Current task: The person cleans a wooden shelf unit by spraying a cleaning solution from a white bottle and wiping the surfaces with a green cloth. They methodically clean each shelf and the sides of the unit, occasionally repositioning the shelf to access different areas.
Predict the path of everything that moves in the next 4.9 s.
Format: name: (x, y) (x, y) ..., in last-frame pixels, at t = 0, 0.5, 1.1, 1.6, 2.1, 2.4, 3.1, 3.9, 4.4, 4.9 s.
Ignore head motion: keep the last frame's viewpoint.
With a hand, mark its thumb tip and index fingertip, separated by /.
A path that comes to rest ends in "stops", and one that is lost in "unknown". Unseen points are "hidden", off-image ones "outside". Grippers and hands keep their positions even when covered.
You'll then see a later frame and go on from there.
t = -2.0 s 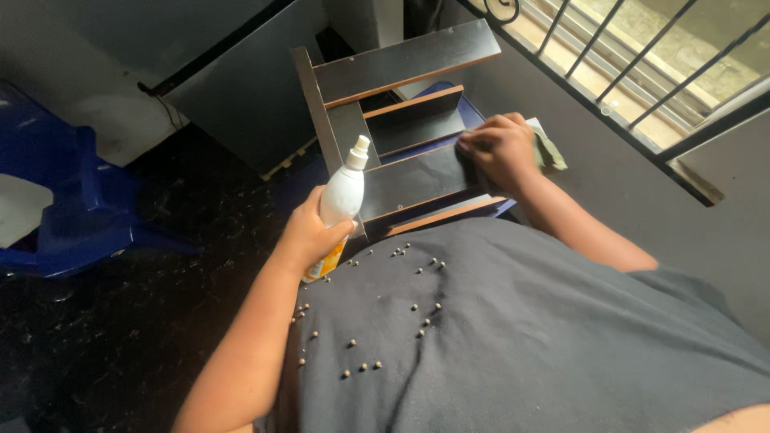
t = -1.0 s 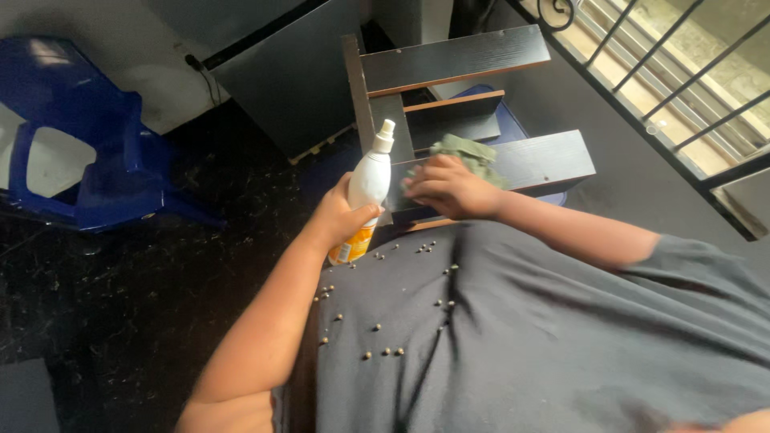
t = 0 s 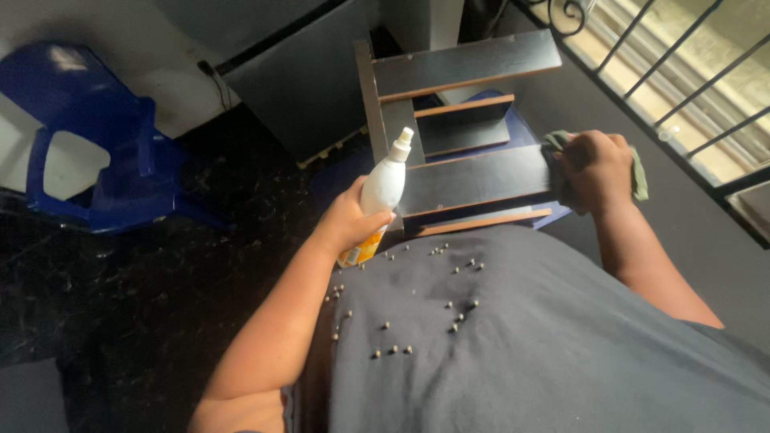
white spray bottle with orange label: (379, 198) (374, 200) (366, 206) (333, 244) (319, 267) (311, 270) (299, 260) (300, 255) (317, 245) (320, 236)
green cloth: (590, 162) (536, 173) (530, 166) (459, 137) (431, 114) (422, 146) (406, 128) (479, 69) (438, 74) (539, 55)
left hand: (391, 216)/(380, 187) (387, 217)/(375, 191) (384, 223)/(374, 192) (356, 260)/(347, 226) (345, 278)/(337, 246) (338, 281)/(328, 250) (325, 272)/(318, 243) (326, 266)/(321, 237) (339, 259)/(334, 227) (346, 250)/(341, 219)
right hand: (555, 155)/(568, 145) (482, 202)/(488, 185) (474, 189)/(475, 176) (442, 128)/(452, 101) (393, 136)/(393, 131) (427, 170)/(413, 165) (404, 131)/(400, 114) (446, 74)/(452, 63) (395, 92)/(399, 89) (521, 78)/(519, 62)

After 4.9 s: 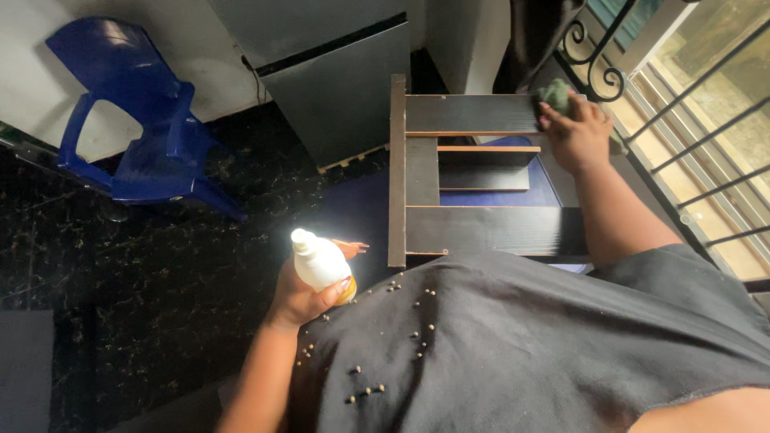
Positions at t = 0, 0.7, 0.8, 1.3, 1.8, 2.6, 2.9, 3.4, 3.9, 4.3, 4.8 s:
white spray bottle with orange label: (322, 265) (339, 246) (343, 243) (356, 243) (329, 253) (313, 261) (275, 269) (234, 295) (209, 334) (212, 329) (287, 244)
green cloth: (563, 106) (621, 193) (591, 203) (515, 203) (584, 214) (435, 229) (407, 221) (378, 129) (378, 89) (368, 102) (370, 196)
left hand: (345, 282)/(345, 250) (363, 259)/(361, 234) (368, 258)/(363, 230) (379, 264)/(366, 229) (353, 271)/(342, 238) (334, 279)/(327, 249) (299, 285)/(291, 253) (262, 302)/(247, 279) (236, 335)/(212, 318) (243, 334)/(220, 313) (312, 256)/(288, 228)
right hand: (543, 125)/(543, 109) (617, 214)/(629, 179) (600, 225)/(603, 192) (462, 216)/(459, 196) (555, 226)/(566, 207) (414, 273)/(405, 252) (396, 250)/(386, 237) (365, 152)/(362, 137) (349, 94)/(351, 82) (350, 109)/(350, 96) (362, 225)/(352, 205)

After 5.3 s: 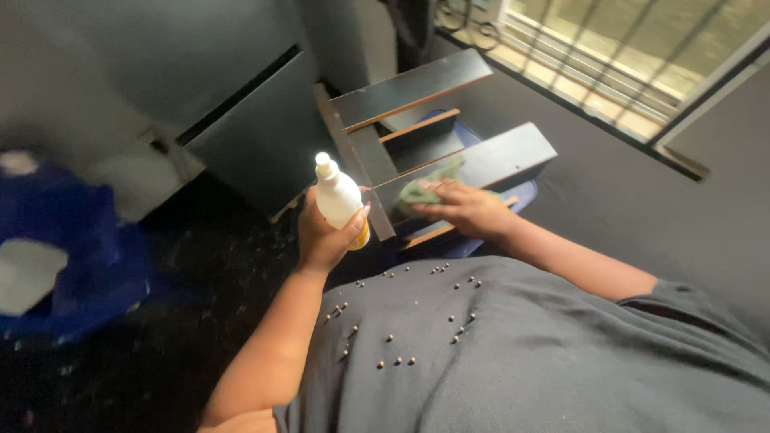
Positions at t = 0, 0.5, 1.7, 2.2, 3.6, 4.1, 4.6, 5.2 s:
white spray bottle with orange label: (340, 201) (361, 206) (356, 250) (380, 253) (356, 146) (351, 136) (341, 146) (361, 174)
green cloth: (427, 190) (536, 149) (561, 164) (542, 189) (572, 130) (530, 101) (535, 92) (476, 58)
dark wooden shelf unit: (423, 144) (423, 144) (423, 144) (424, 153) (464, 151) (448, 144) (442, 137) (429, 135)
left hand: (365, 209)/(343, 188) (386, 216)/(372, 192) (381, 262)/(372, 225) (396, 280)/(388, 238) (363, 156)/(376, 126) (359, 139)/(366, 118) (357, 147)/(340, 120) (381, 187)/(371, 155)
right hand: (441, 214)/(416, 204) (524, 173)/(519, 166) (576, 161)/(567, 148) (539, 165)/(534, 156) (570, 58)/(565, 87) (517, 50)/(523, 74) (523, 45)/(539, 63) (426, 69)/(433, 48)

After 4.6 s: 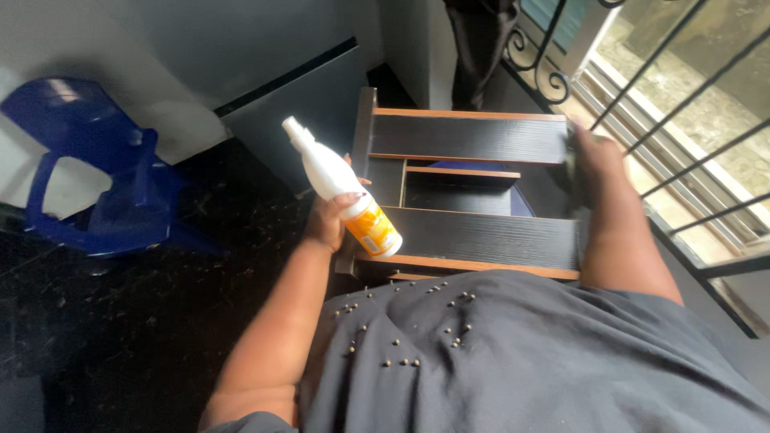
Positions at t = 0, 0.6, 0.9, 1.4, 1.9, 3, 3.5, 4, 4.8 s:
white spray bottle with orange label: (342, 189) (349, 226) (355, 225) (353, 224) (345, 223) (340, 221) stops
green cloth: (575, 171) (518, 122) (413, 116) (417, 116) (429, 122) (545, 147) (457, 143) (407, 169) (380, 159)
left hand: (353, 197)/(351, 159) (364, 246)/(366, 208) (370, 245)/(375, 224) (365, 243)/(372, 222) (355, 240)/(363, 217) (351, 236)/(357, 210) stops
right hand: (574, 120)/(590, 140) (462, 120)/(476, 99) (377, 134)/(372, 111) (380, 133)/(374, 114) (401, 146)/(397, 124) (547, 138)/(565, 131) (434, 135)/(454, 108) (382, 189)/(369, 156) (383, 173)/(368, 161)

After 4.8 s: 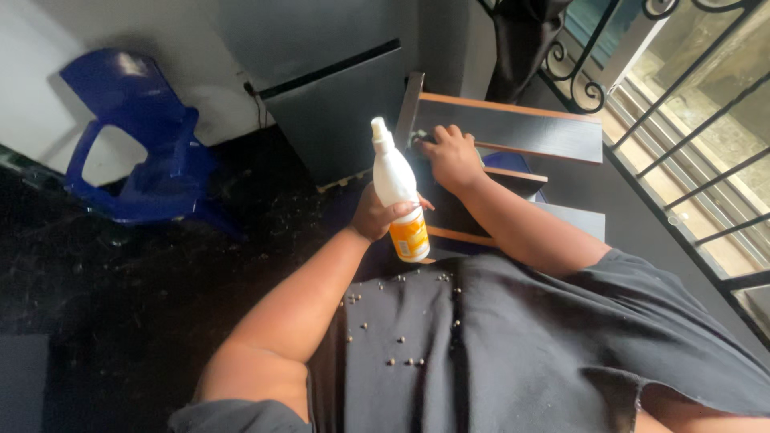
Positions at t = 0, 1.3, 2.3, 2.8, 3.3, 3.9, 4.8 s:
green cloth: (433, 142) (463, 179) (475, 233) (580, 247) (519, 252) (493, 252) (448, 235)
left hand: (409, 207)/(413, 185) (407, 206)/(410, 180) (412, 207)/(414, 187) (423, 213)/(425, 200) (416, 212)/(422, 195) (411, 211)/(416, 194) (408, 209)/(413, 195)
right hand: (434, 156)/(420, 143) (471, 177)/(468, 180) (456, 244)/(451, 216) (578, 232)/(590, 213) (521, 247)/(520, 231) (492, 254)/(511, 216) (460, 241)/(453, 225)

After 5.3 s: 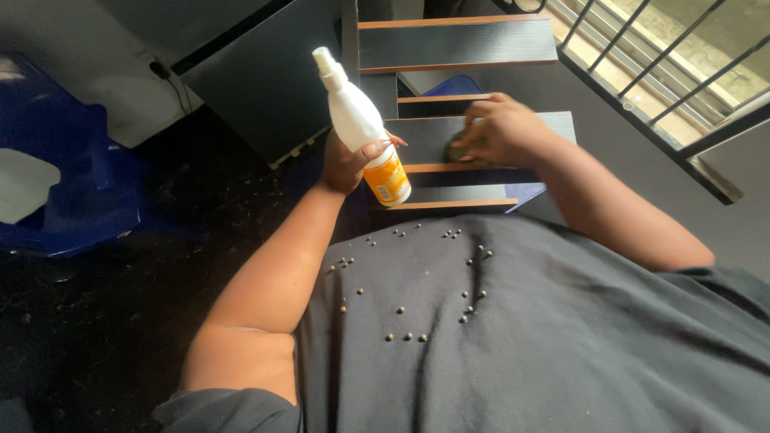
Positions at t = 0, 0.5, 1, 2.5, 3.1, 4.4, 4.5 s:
white spray bottle with orange label: (362, 129) (362, 128) (362, 128) (479, 137) (552, 151) (490, 186) (494, 186)
green cloth: (460, 147) (474, 143) (439, 140) (580, 139) stops
left hand: (384, 145)/(383, 127) (378, 144)/(380, 124) (381, 142)/(383, 129) (400, 141)/(403, 137) (406, 135)/(403, 137) (397, 131)/(406, 140) (397, 132)/(406, 141)
right hand: (466, 161)/(458, 146) (480, 160)/(471, 146) (439, 163)/(428, 152) (481, 129)/(518, 52) (605, 105)/(632, 39) (467, 178)/(456, 149) (468, 177)/(457, 141)

